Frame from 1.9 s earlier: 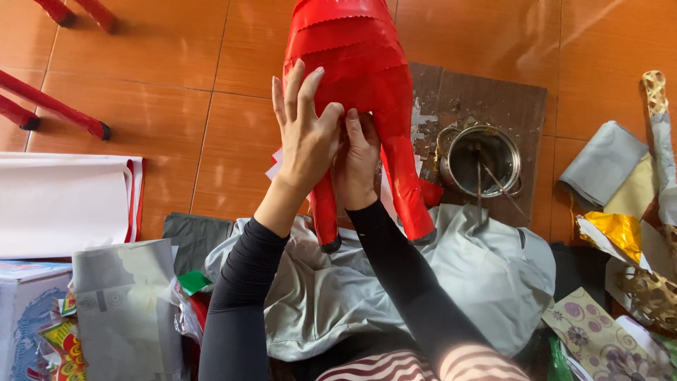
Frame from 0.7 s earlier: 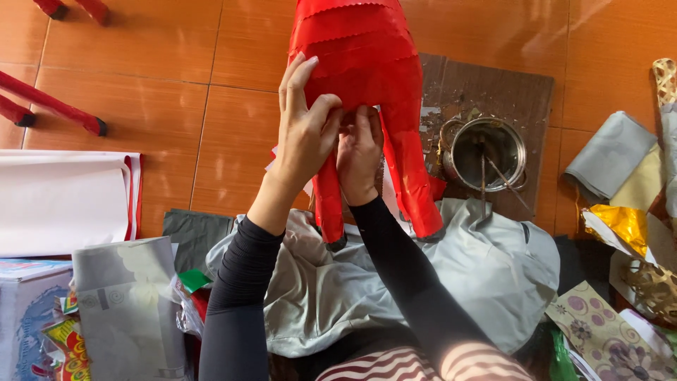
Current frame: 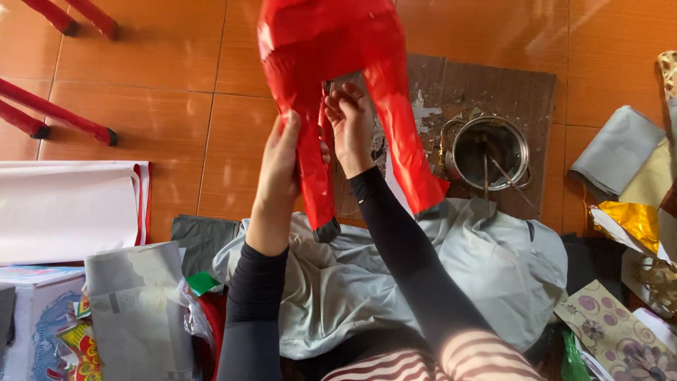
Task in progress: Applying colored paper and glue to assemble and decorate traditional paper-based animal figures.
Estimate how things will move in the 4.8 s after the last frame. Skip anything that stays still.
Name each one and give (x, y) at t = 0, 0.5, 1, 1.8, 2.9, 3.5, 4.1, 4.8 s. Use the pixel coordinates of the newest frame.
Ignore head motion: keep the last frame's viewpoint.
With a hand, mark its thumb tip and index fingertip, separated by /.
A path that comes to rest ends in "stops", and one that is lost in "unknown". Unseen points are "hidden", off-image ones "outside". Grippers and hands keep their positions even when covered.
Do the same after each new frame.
red paper horse figure: (332, 42) (325, 38) (324, 38) (331, 43) (357, 54) (361, 80) (346, 87) (336, 90)
left hand: (294, 114)/(304, 110) (285, 110)/(301, 106) (287, 115)/(304, 112) (288, 121)/(305, 102) (282, 164)/(265, 151) (293, 177)/(275, 170) (284, 177)/(250, 145) (264, 149)/(253, 137)
right hand: (344, 97)/(346, 87) (335, 73)/(333, 63) (349, 73)/(338, 59) (334, 187)/(333, 157) (383, 167)/(393, 165) (378, 157)/(380, 147) (394, 182)/(397, 171) (389, 163)/(393, 158)

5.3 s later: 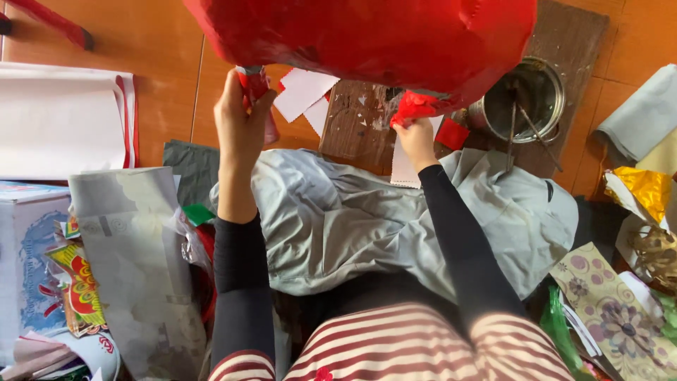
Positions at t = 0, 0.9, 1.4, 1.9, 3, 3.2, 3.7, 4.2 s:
red paper horse figure: (370, 37) (310, 18) (320, 22) (327, 32) outside stops
red and white paper strip: (305, 93) (305, 93) (305, 93) (305, 93) (331, 74) (321, 71) (317, 97) (403, 124)
thin glue brush: (512, 129) (512, 129) (512, 129) (512, 129) (540, 124) (542, 119) (504, 123) (475, 127)
left hand: (274, 94)/(260, 79) (223, 55)/(199, 33) (338, 96)/(362, 99) (315, 125)/(334, 119) (314, 94)/(307, 83) (299, 87)/(300, 78) (289, 98)/(287, 88) (386, 132)/(389, 128)
right hand: (395, 124)/(401, 118) (351, 162)/(348, 142) (351, 162)/(354, 132) (377, 161)/(377, 141) (524, 153)/(542, 131) (527, 154)/(537, 135) (499, 159)/(493, 153) (476, 167)/(475, 157)

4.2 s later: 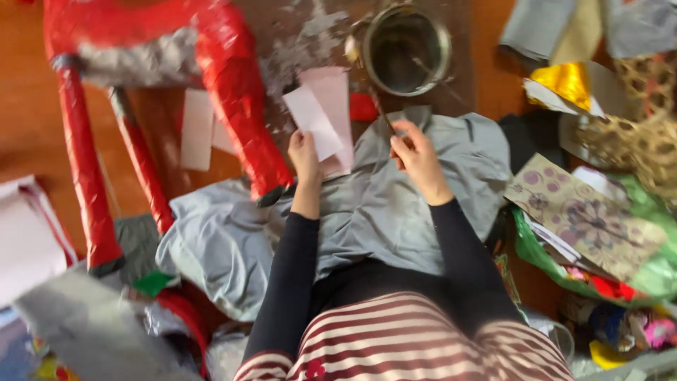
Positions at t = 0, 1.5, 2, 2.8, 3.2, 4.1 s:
red and white paper strip: (313, 122) (317, 126) (326, 130) (305, 125) (261, 96) (229, 97)
thin glue brush: (377, 101) (352, 182) (366, 147) (426, 73) stops
left hand: (310, 131)/(311, 126) (319, 144)/(329, 138) (320, 140)/(331, 130) (285, 135)/(303, 121) (221, 110)/(235, 99) (231, 111)/(196, 96)
right hand: (393, 138)/(390, 128) (380, 200)/(368, 188) (398, 177)/(384, 159) (335, 124)/(323, 118) (293, 78)/(292, 80) (241, 81)/(245, 84)

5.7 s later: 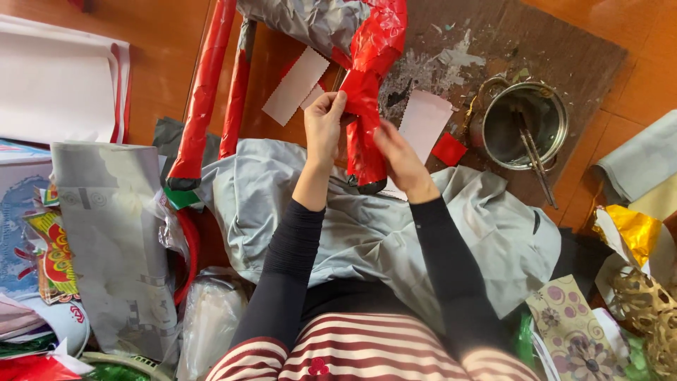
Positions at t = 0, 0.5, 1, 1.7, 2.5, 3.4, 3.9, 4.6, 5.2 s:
red paper horse figure: (323, 26) (325, 27) (325, 27) (326, 27) (325, 23) (325, 18) (316, 11) outside (433, 35)
left hand: (340, 91)/(350, 96) (347, 92)/(354, 98) (350, 95)/(358, 98) (354, 93)/(359, 101) (353, 98)/(371, 96) (375, 96)/(358, 71) (295, 64)/(277, 47) (228, 67)/(174, 26) (266, 99)/(244, 69)
right hand: (373, 136)/(369, 120) (360, 118)/(395, 78) (365, 117)/(398, 75) (361, 125)/(401, 76) (365, 58)/(368, 45) (356, 55)/(361, 20) (399, 106)/(383, 97) (368, 152)/(382, 109) (381, 120)/(390, 104)

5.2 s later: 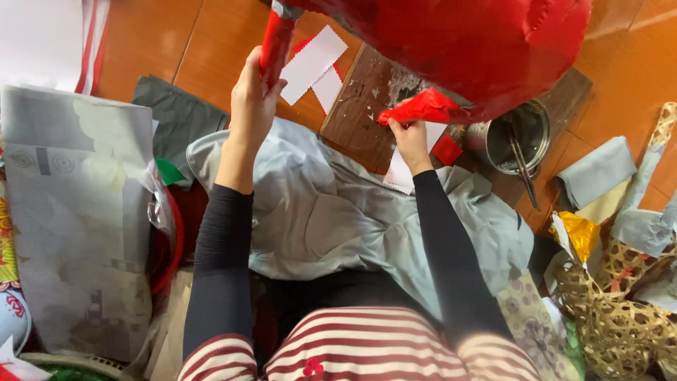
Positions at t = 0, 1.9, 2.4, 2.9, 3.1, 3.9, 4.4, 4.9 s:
red paper horse figure: (455, 42) hidden hidden outside outside outside hidden hidden
right hand: (389, 120)/(400, 105) (328, 129)/(325, 113) (328, 129)/(324, 113) (329, 133)/(325, 116) (331, 137)/(327, 119) (446, 161)/(442, 150) (551, 281)/(545, 285) (626, 340)/(638, 344)

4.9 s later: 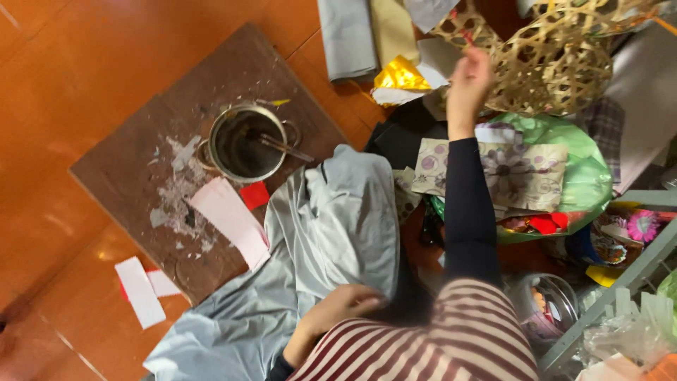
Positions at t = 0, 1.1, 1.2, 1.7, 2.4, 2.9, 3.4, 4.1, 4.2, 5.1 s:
metal glue pot: (246, 144) (246, 144) (246, 144) (246, 144) (235, 121) (239, 110) (214, 122) stops
woven bamboo horse frame partly covered in grey paper: (555, 58) outside (350, 51) outside outside outside (47, 255) (76, 216) (71, 212) (92, 237)
left hand: (378, 305)/(383, 298) (263, 250)/(264, 239) (255, 243)/(252, 231) (83, 291)/(59, 291) (8, 367)/outside (36, 321)/(14, 324) (48, 316)/(33, 315) (58, 312)/(50, 310) (49, 327)/(32, 322) outside
right hand: (462, 60)/(467, 50) outside (369, 36)/outside (117, 306)/(94, 311) (258, 140)/(255, 144) (263, 131)/(256, 125) (232, 156)/(225, 148) (201, 200)/(194, 190) (202, 203)/(195, 191) (248, 187)/(242, 181)

